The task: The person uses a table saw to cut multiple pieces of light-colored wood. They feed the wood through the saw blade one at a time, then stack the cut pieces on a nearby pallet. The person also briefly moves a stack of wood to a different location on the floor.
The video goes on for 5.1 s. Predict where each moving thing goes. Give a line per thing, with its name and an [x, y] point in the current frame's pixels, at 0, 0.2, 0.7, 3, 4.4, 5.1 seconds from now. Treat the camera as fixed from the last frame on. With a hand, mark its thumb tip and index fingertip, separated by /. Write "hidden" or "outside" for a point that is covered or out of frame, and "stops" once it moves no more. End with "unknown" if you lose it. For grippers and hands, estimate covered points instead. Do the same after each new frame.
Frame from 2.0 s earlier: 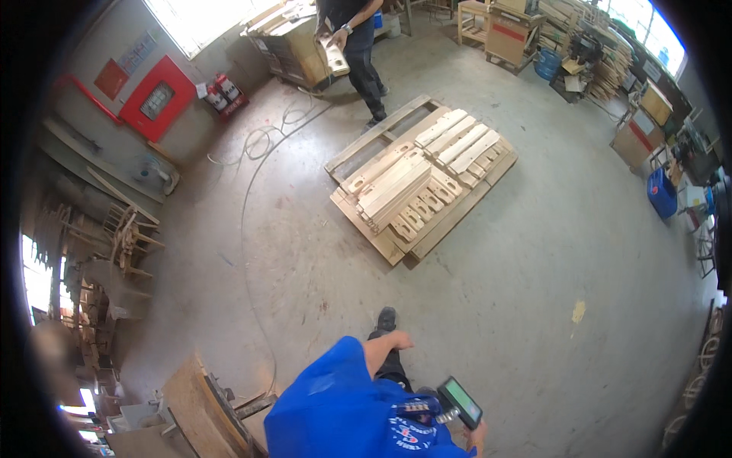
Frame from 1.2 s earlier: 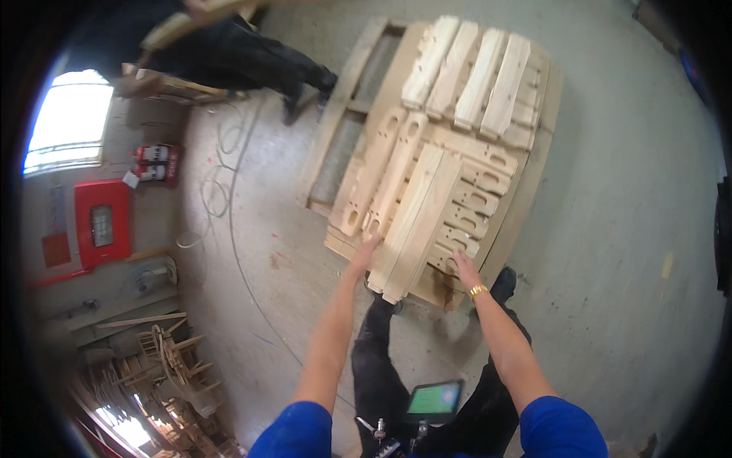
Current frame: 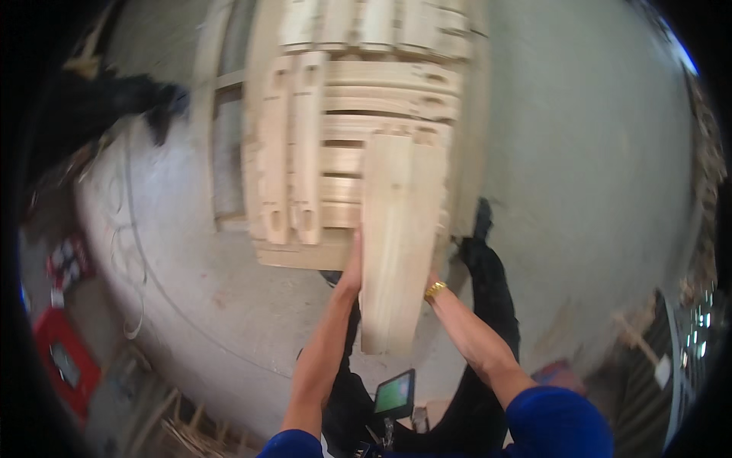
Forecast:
bundle of light wooden slats: [400, 240] [445, 275] [527, 282] hidden [553, 290] [553, 290]
left hand: [359, 230]/[381, 223] [401, 263]/[417, 257] [491, 266]/[490, 259] [605, 406]/[606, 398] outside outside
right hand: [414, 239]/[401, 237] [451, 270]/[438, 265] [515, 279]/[502, 273] [575, 433]/[574, 427] outside outside

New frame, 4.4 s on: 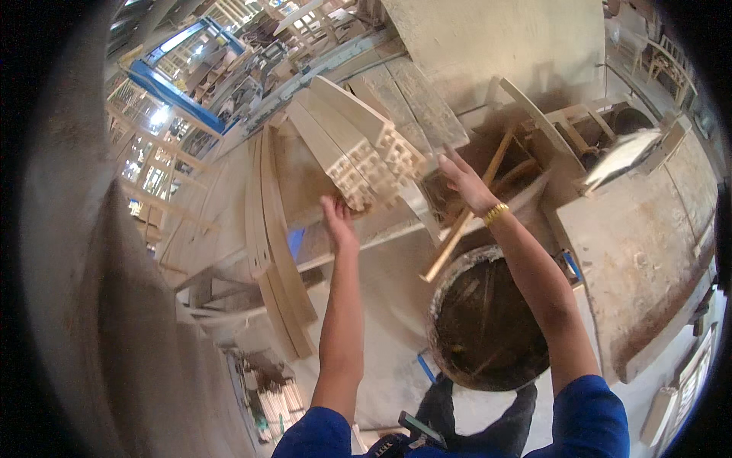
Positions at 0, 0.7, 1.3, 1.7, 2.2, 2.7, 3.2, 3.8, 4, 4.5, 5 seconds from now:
bundle of curved wooden slats: [352, 140] [354, 178] [390, 208] [426, 288] [599, 358] [643, 293] [648, 285] [654, 294] [659, 284] [651, 289] [678, 285]
left hand: [319, 198]/[327, 192] [323, 216]/[339, 204] [361, 223]/[379, 216] [365, 334]/[381, 321] [546, 376]/[548, 371] [620, 326]/[618, 328] [623, 322]/[619, 324] [633, 297]/[633, 284] [635, 287]/[634, 274] [629, 291]/[632, 278] [681, 291]/[673, 267]
right hand: [439, 156]/[447, 145] [411, 170]/[403, 172] [424, 190]/[409, 189] [479, 298]/[456, 269] [645, 379]/[621, 348] [667, 307]/[650, 300] [673, 298]/[656, 296] [659, 258]/[645, 253] [667, 266]/[654, 253] [667, 258]/[643, 267] [677, 314]/[667, 310]

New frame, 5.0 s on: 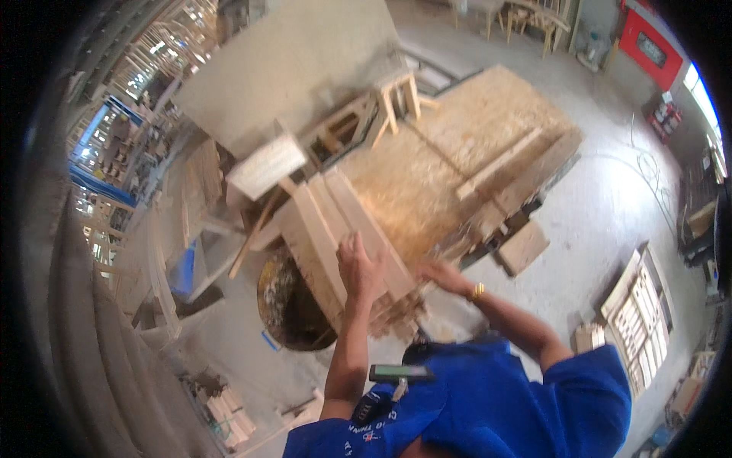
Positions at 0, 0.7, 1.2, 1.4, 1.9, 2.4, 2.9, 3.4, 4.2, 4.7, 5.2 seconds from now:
curved wooden slat: hidden [362, 241] [451, 196] [512, 188] [490, 143] stops
plywood sliding saw table: [440, 177] [440, 177] [440, 177] [440, 177] [437, 192] [441, 182] [442, 179] [443, 179] [438, 180] stops
left hand: [384, 248]/[355, 230] [352, 236]/[328, 227] [452, 225]/[424, 210] [506, 208]/[502, 183] [482, 246]/[468, 241] [475, 230]/[467, 231] [474, 228]/[468, 228] [474, 228]/[468, 230] [469, 228]/[467, 229] stops
right hand: [417, 270]/[414, 267] [535, 255]/[523, 242] [548, 216]/[534, 181] [520, 205]/[491, 176] [496, 151]/[480, 140] [475, 167]/[459, 155] [475, 165]/[459, 154] [475, 167]/[460, 156] [472, 177]/[455, 152] stops

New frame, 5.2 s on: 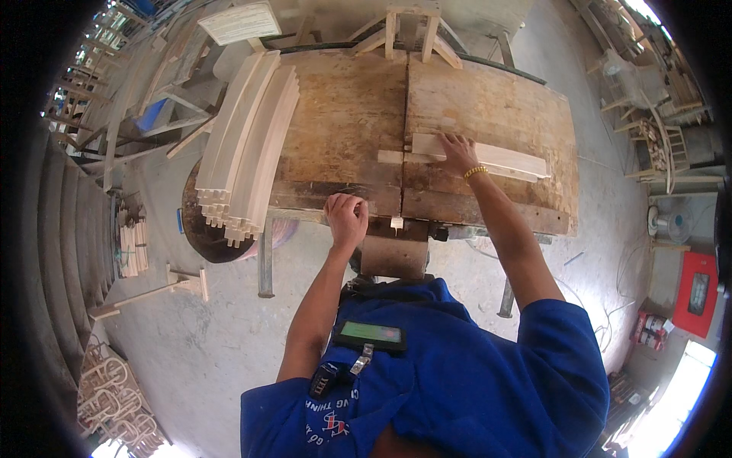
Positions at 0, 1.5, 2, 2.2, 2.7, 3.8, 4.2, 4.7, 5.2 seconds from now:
curved wooden slat: [480, 153] [483, 153] [481, 153] [488, 155] [541, 124] [533, 133] [536, 133] [530, 127] [530, 127]
curved wooden slat: hidden hidden hidden hidden hidden [347, 182] [412, 210] [483, 167] [479, 157]
plywood sliding saw table: [405, 137] [406, 137] [407, 130] [415, 124] [401, 136] [412, 125] [412, 125] [412, 125] [401, 134]
left hand: [364, 202]/[361, 202] [357, 203]/[363, 199] [355, 212]/[359, 210] [353, 215]/[359, 212] [355, 210]/[358, 210] [314, 290]/[297, 266] [343, 281]/[331, 249] [427, 186]/[426, 153] [368, 212]/[363, 202]
right hand: [431, 165]/[437, 130] [432, 164]/[437, 127] [451, 168]/[456, 134] [482, 168]/[482, 144] [540, 143]/[544, 128] [482, 148]/[485, 142] [542, 145]/[538, 119] [480, 188]/[468, 149] [456, 167]/[458, 140]

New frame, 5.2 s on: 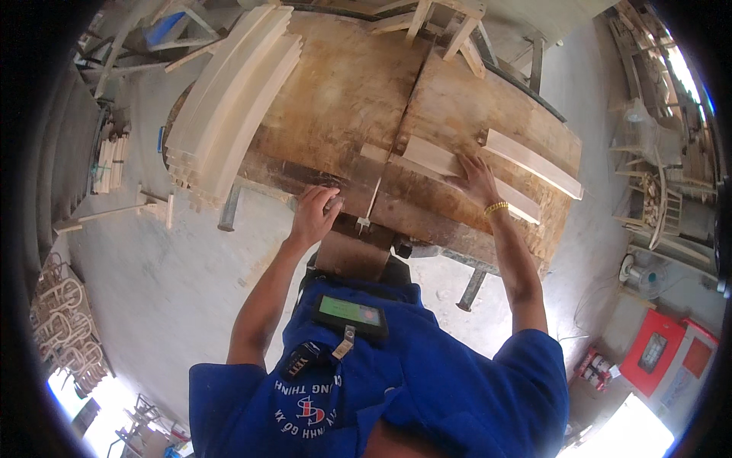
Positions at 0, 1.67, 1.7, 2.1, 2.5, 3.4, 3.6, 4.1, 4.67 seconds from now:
curved wooden slat: [472, 177] [474, 174] [474, 175] [474, 174] [473, 173] [476, 172] [476, 172] [475, 171] [513, 185]
left hand: [339, 203]/[336, 191] [345, 193]/[341, 190] [345, 192]/[341, 189] [345, 191]/[341, 190] [344, 190]/[339, 189] [347, 186]/[343, 186] [347, 186]/[344, 187] [342, 186]/[341, 182] [330, 198]/[329, 193]
right hand: [445, 180]/[457, 152] [436, 176]/[453, 142] [436, 176]/[453, 142] [434, 178]/[453, 140] [435, 176]/[455, 140] [438, 174]/[457, 137] [437, 172]/[456, 136] [431, 172]/[453, 136] [500, 189]/[509, 168]

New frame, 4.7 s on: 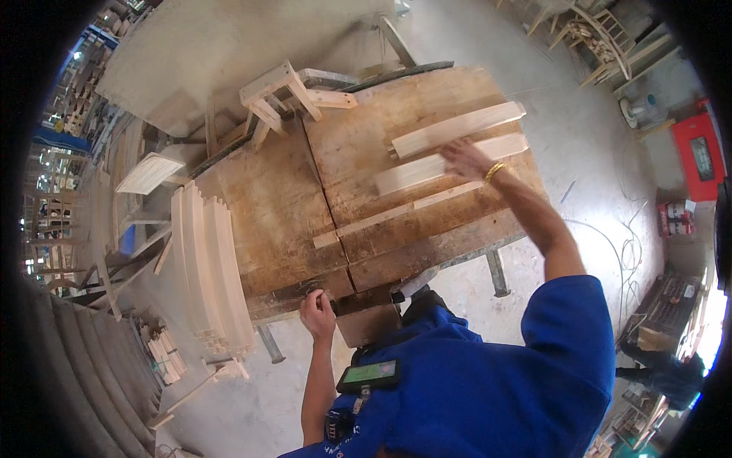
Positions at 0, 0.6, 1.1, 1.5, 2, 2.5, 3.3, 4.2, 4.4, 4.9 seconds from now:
curved wooden slat: [452, 161] [459, 125] stops
curved wooden slat: hidden hidden [206, 265] [219, 255] [387, 235] [415, 185] stops
left hand: [325, 291]/[322, 289] [328, 287]/[326, 287] [223, 290]/[203, 281] [241, 310]/[213, 298] [330, 292]/[308, 271] [328, 292]/[314, 284] [327, 291]/[320, 286] [323, 288]/[319, 284] stops
right hand: [447, 174]/[440, 149] [466, 138]/[440, 96] [406, 230]/[385, 198] [353, 266]/[330, 239] [407, 239]/[381, 214] [411, 200]/[401, 172] [387, 205]/[376, 181] [386, 212]/[376, 177] stops

